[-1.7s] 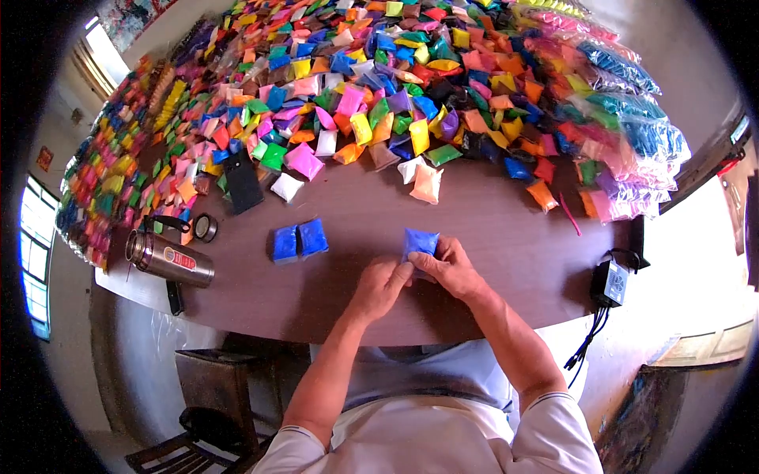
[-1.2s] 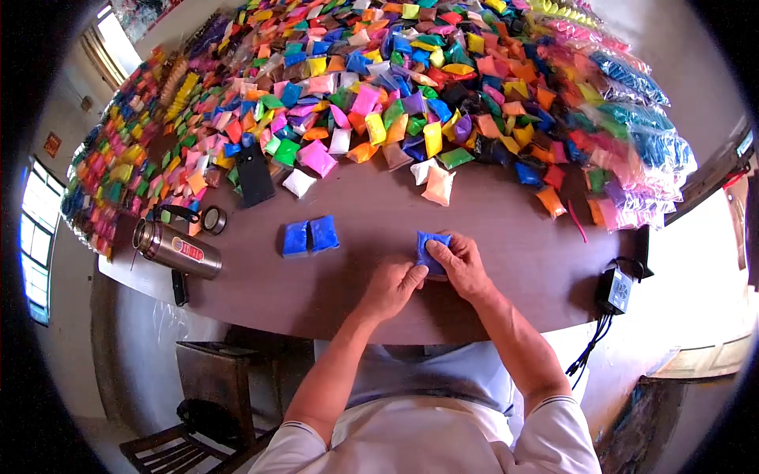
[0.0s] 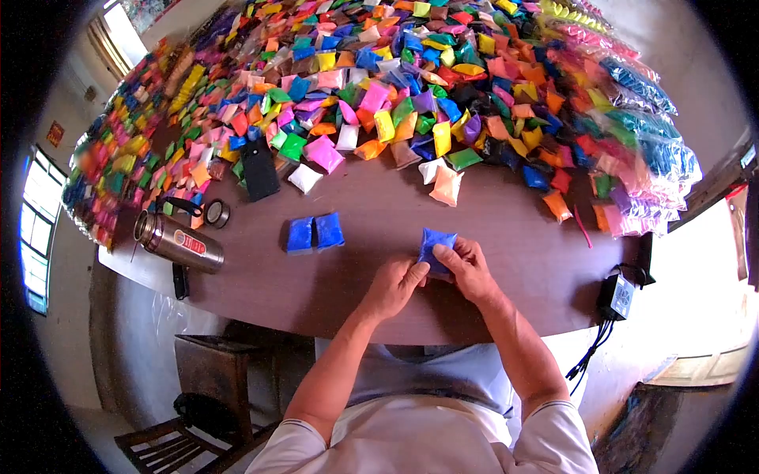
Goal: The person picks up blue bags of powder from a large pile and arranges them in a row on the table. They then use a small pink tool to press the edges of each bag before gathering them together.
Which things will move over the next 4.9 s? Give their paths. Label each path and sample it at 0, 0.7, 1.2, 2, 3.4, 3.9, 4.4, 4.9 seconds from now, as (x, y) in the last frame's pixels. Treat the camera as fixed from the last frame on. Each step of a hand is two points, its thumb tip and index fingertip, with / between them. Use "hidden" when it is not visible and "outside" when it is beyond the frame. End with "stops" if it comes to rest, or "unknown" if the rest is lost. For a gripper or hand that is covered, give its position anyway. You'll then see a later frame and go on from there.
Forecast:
blue powder bag: (436, 251) (394, 220) (359, 224) (351, 229) stops
blue powder bag: (423, 147) (423, 147) (423, 147) (423, 147) (423, 147) (429, 175) (432, 246) (437, 250)
right hand: (434, 251)/(429, 259) (396, 223)/(401, 210) (357, 227)/(365, 200) (369, 199)/(369, 190) (438, 158)/(440, 146) (448, 172)/(446, 181) (428, 249)/(427, 253) (427, 246)/(427, 256)

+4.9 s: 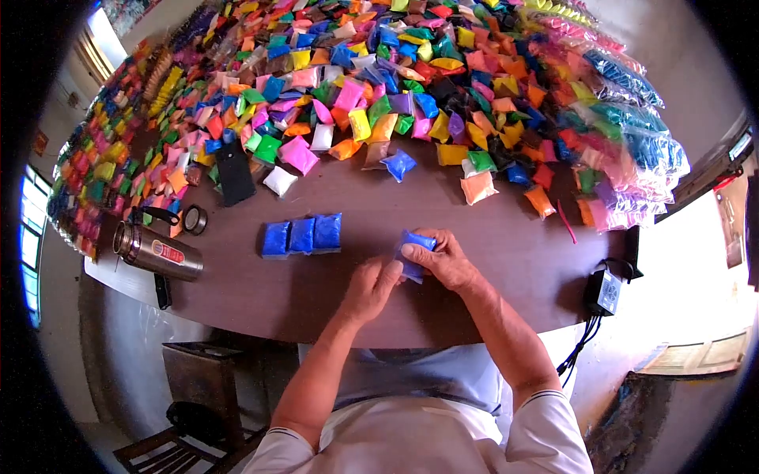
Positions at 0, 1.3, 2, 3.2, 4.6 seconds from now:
right hand: (404, 250)/(404, 259) (407, 256)/(404, 262) (426, 255)/(397, 242) (404, 242)/(403, 246) (403, 246)/(406, 254)

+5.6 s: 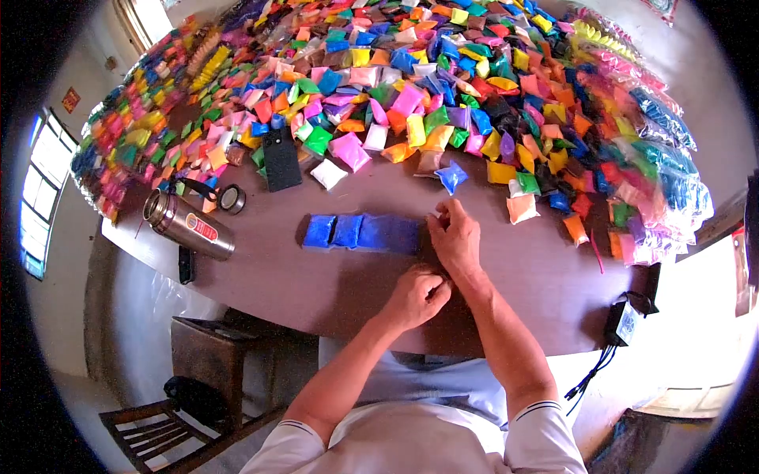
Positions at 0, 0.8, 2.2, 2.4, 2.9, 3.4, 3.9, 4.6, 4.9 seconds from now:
blue powder bag: (451, 178) (458, 255) (459, 260) (464, 264) (465, 267) (469, 269) (459, 268) (465, 267) (466, 266)
right hand: (429, 223)/(443, 207) (474, 260)/(474, 257) (455, 269)/(451, 262) (456, 274)/(452, 266) (464, 268)/(457, 270) (474, 273)/(466, 262) (462, 267)/(458, 265) (454, 274)/(455, 288) (461, 270)/(456, 276)

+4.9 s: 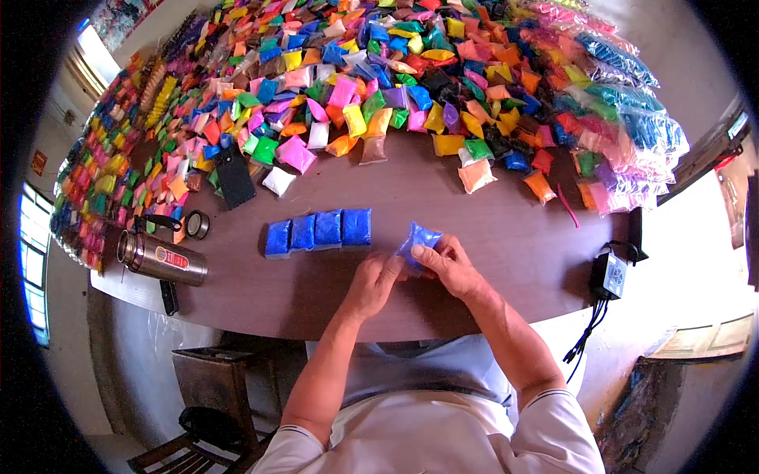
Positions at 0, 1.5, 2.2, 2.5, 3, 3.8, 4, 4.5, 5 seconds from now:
blue powder bag: (420, 245) (418, 244) (422, 247) (423, 246) (417, 243) (412, 242) (412, 237) (384, 225) (382, 226)
right hand: (411, 250)/(409, 258) (411, 251)/(409, 251) (415, 244)/(411, 249) (417, 238)/(411, 245) (412, 247)/(407, 258) (418, 237)/(412, 238) (416, 231)/(417, 235) (389, 219)/(396, 199) (387, 225)/(389, 217)

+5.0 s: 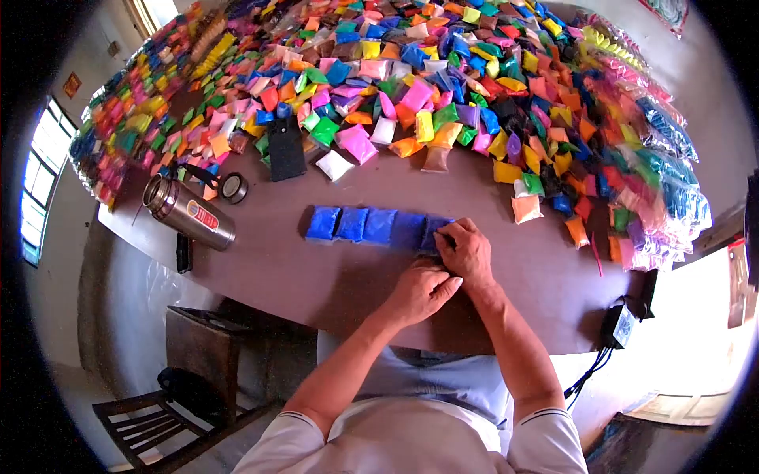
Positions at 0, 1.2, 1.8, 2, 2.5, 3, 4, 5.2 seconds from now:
left hand: (459, 280)/(442, 288) (455, 283)/(441, 285) (457, 281)/(453, 282) (457, 283)/(456, 276) (460, 289)/(458, 277) (461, 288)/(451, 292) (491, 299)/(478, 299) (492, 295)/(475, 296)
right hand: (440, 237)/(443, 229) (351, 269)/(370, 241) (395, 250)/(414, 234) (433, 246)/(440, 238) (440, 247)/(441, 231) (491, 227)/(468, 227) (503, 220)/(483, 233) (532, 101)/(533, 103)

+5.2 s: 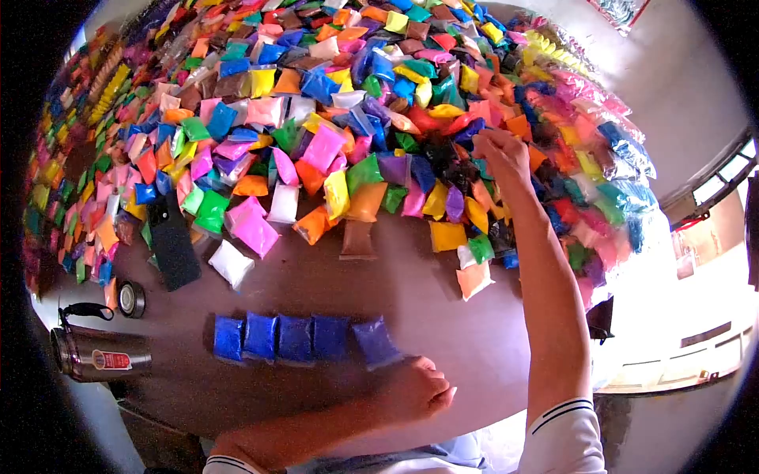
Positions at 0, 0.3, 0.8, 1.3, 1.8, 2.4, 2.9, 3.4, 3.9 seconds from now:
blue powder bag: hidden (494, 238) (462, 359) (462, 355) (464, 349) (481, 354) (467, 350) stops
left hand: (451, 396)/(432, 397) (455, 393)/(437, 393) (462, 379)/(448, 379) (458, 375)/(447, 377) (456, 369)/(443, 380) stops
right hand: (481, 142)/(480, 142) (517, 236)/(512, 227) (477, 356)/(465, 339) (468, 356)/(455, 344) (468, 351)/(456, 350) (494, 355)/(468, 334) (466, 354)/(463, 344) (470, 354)/(463, 345) (465, 346)/(460, 343)

